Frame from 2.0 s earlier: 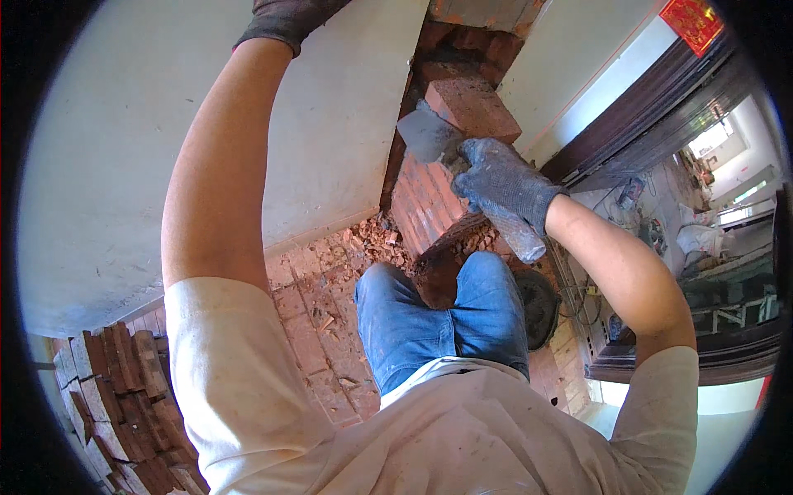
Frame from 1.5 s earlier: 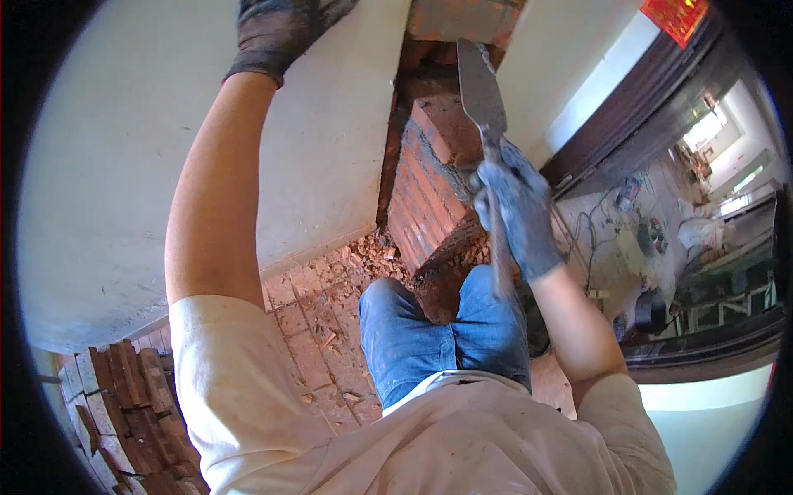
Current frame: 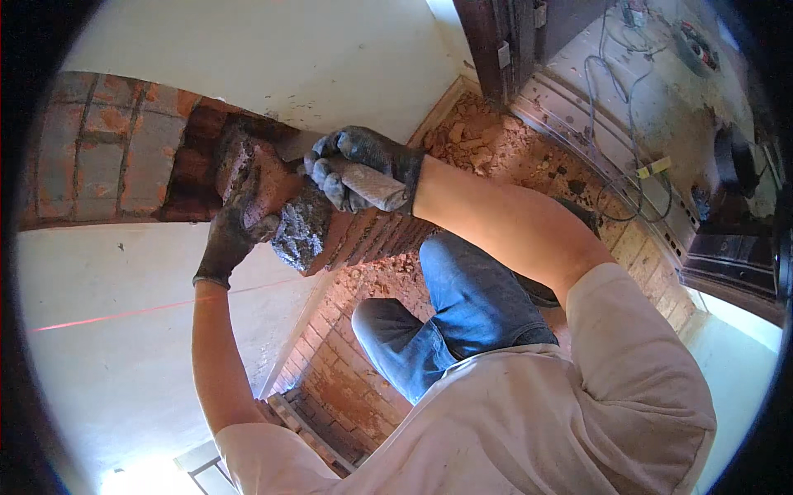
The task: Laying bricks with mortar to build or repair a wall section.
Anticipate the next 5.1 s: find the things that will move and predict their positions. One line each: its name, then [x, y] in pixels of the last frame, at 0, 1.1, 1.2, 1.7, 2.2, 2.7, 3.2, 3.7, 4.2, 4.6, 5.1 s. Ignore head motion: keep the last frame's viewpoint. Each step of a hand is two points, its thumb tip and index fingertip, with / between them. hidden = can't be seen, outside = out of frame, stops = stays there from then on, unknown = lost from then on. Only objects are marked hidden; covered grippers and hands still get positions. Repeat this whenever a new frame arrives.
steel brick trowel: [316, 167] [326, 156] [315, 151] [558, 254] [532, 241] [560, 327] [394, 450] [343, 471] [374, 487] [550, 479] [658, 378]
partial red brick: hidden hidden hidden hidden hidden [335, 479] [335, 479] [335, 479] [302, 490] [278, 430] [247, 434]
left hand: [275, 222]/[257, 179] [278, 217]/[250, 169] [278, 216]/[250, 171] [230, 217]/[220, 197] [294, 438]/[292, 432] outside [365, 492]/[378, 493] [345, 485]/[351, 480] outside/[303, 488] [264, 453]/[275, 431] [139, 375]/[170, 315]
right hand: [320, 141]/[313, 161] [340, 151]/[338, 169] [348, 154]/[341, 175] [568, 319]/[565, 313] [566, 298]/[572, 300] [601, 354]/[609, 358] [411, 481]/[416, 479] outside outside outside [636, 491]/[637, 459]

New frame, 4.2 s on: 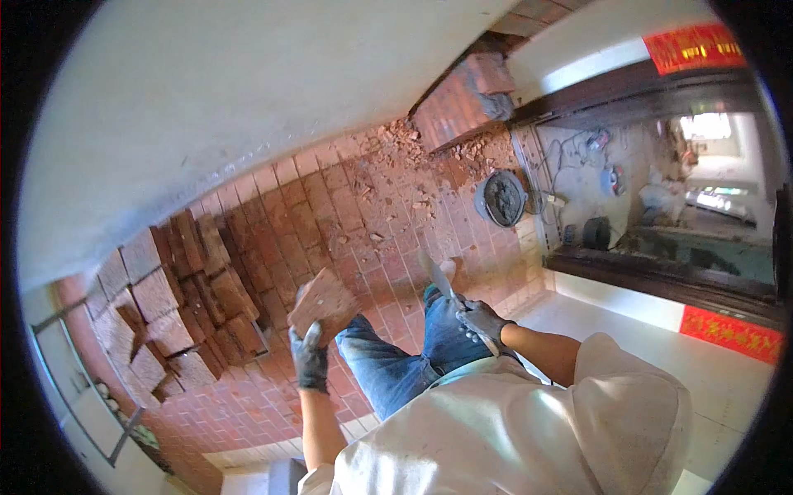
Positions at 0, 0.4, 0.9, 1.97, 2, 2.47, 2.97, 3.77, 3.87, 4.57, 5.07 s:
steel brick trowel: [439, 278] [551, 260] [587, 216] [708, 158] [722, 174] [689, 119] [644, 108] [699, 179] [705, 189] [644, 130] [653, 136]
partial red brick: [323, 306] [506, 166] [590, 149] [580, 108] [580, 109] [577, 110] [584, 110] [605, 127] [606, 125] [612, 120] [606, 126]
left hand: [315, 324]/[306, 311] [503, 173]/[493, 168] [579, 116]/[579, 118] [572, 96]/[580, 95] [572, 97]/[579, 95] [569, 94]/[576, 96] [574, 93]/[586, 90] [608, 125]/[604, 122] [607, 125]/[602, 122] [615, 136]/[611, 112] [604, 140]/[603, 119]
right hand: [461, 312]/[458, 311] [554, 291]/[549, 289] [594, 249]/[585, 246] [656, 151]/[653, 155] [665, 151]/[662, 154] [653, 150]/[649, 150] [632, 163]/[628, 162] [682, 168]/[683, 167] [665, 175]/[660, 175] [655, 192]/[649, 201] [662, 184]/[659, 190]

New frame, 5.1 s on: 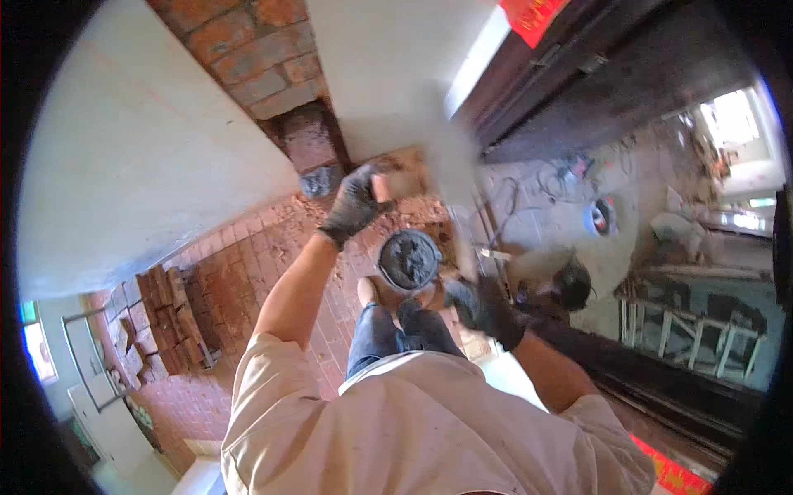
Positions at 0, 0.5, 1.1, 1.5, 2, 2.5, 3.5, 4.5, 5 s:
steel brick trowel: [454, 179] [493, 179] [532, 179] [469, 228] [456, 251] [445, 264] [437, 251] [403, 236] [368, 195]
partial red brick: [400, 183] [392, 196] [355, 186] [347, 177] [339, 169] [330, 170] [328, 175] [331, 175] [325, 180]
left hand: [389, 207]/[382, 176] [387, 216]/[378, 184] [348, 189]/[360, 184] [353, 250]/[373, 246] [339, 191]/[332, 164] [323, 188]/[324, 166] [346, 185]/[341, 166] [326, 184]/[327, 168] [319, 180]/[338, 177]
right hand: [471, 267]/[470, 277] [561, 253]/[555, 253] [481, 287]/[477, 299] [465, 307]/[463, 318] [452, 318]/[450, 332] [432, 320]/[430, 332] [441, 309]/[441, 320] [413, 295]/[412, 301] [392, 226]/[390, 236]

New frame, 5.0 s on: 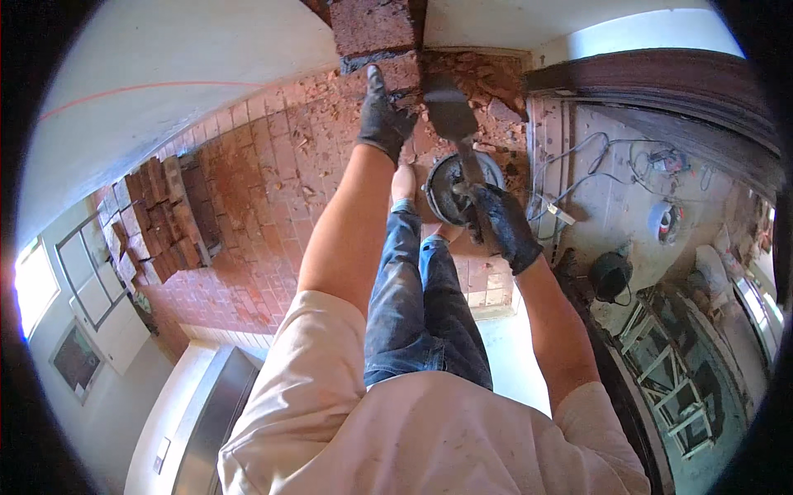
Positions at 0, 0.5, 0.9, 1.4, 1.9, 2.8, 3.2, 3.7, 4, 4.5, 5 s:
steel brick trowel: [455, 121] [463, 80] [425, 85] [418, 99] [418, 100] [408, 114] [422, 125] [406, 82] [395, 103] [388, 99] [382, 107]
partial red brick: [384, 77] [388, 75] [386, 77] [386, 78] [386, 78] [384, 77] [384, 77] [363, 56] [379, 70] [385, 71] [385, 74]
left hand: [373, 71]/[405, 70] [377, 71]/[398, 74] [377, 70]/[398, 74] [378, 72]/[400, 76] [378, 71]/[398, 76] [343, 335]/[350, 338] [325, 299]/[328, 298] [355, 66]/[369, 42] [371, 81]/[388, 67] stops
right hand: [481, 187]/[471, 199] [495, 191]/[486, 204] [461, 200]/[465, 177] [456, 208]/[460, 177] [470, 217]/[471, 188] [496, 129]/[487, 110] [513, 188]/[513, 157] [393, 205]/[395, 189] [376, 209]/[382, 202] [375, 207]/[384, 197] [375, 213]/[378, 204]

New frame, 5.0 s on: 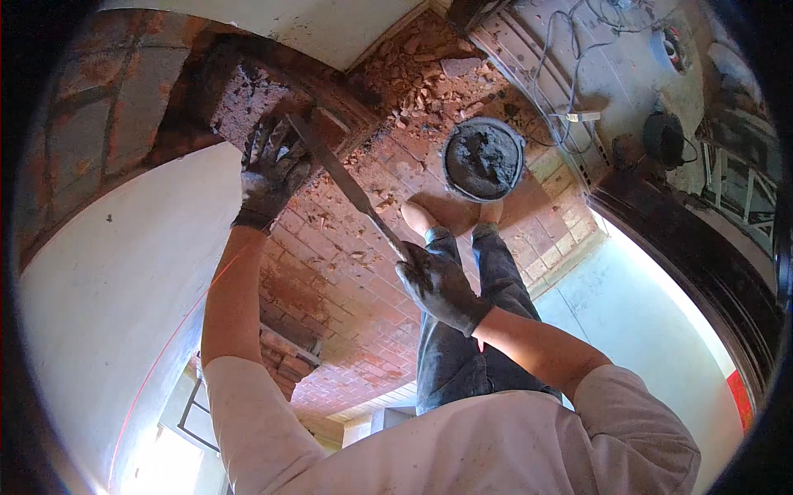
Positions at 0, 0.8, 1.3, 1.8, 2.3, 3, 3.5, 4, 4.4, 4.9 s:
steel brick trowel: [337, 173] [374, 116] [342, 112] [362, 148] [350, 179] [393, 268] [310, 222] [249, 183] [250, 200] [375, 305]
left hand: [305, 164]/[308, 139] [301, 160]/[304, 137] [307, 163]/[307, 140] [277, 171]/[251, 161] [308, 165]/[308, 151] [354, 321]/[360, 321] [327, 368]/[335, 373] [323, 374]/[330, 377] [321, 373]/[326, 376] [345, 360]/[345, 360]
right hand: [404, 268]/[402, 258] [436, 165]/[434, 184] [442, 229]/[427, 195] [458, 255]/[442, 214] [435, 264]/[421, 230] [455, 327]/[454, 295] [364, 282]/[365, 256] [305, 239]/[298, 208] [313, 290]/[311, 261] [441, 334]/[444, 329]

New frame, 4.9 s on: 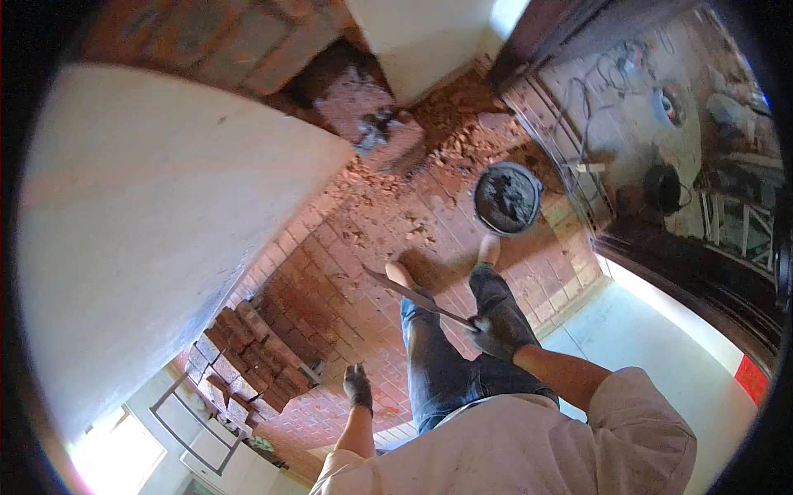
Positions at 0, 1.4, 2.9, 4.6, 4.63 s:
steel brick trowel: [409, 295] [515, 222] [444, 128] [437, 145] [441, 145]
left hand: [359, 363]/[358, 365] [475, 316]/[466, 298] [340, 156]/[355, 140] [372, 274]/[383, 269] [376, 283]/[388, 280]
right hand: [467, 326]/[469, 323] [522, 240]/[519, 251] [494, 168]/[496, 173] [473, 192]/[472, 209] [477, 195]/[475, 212]

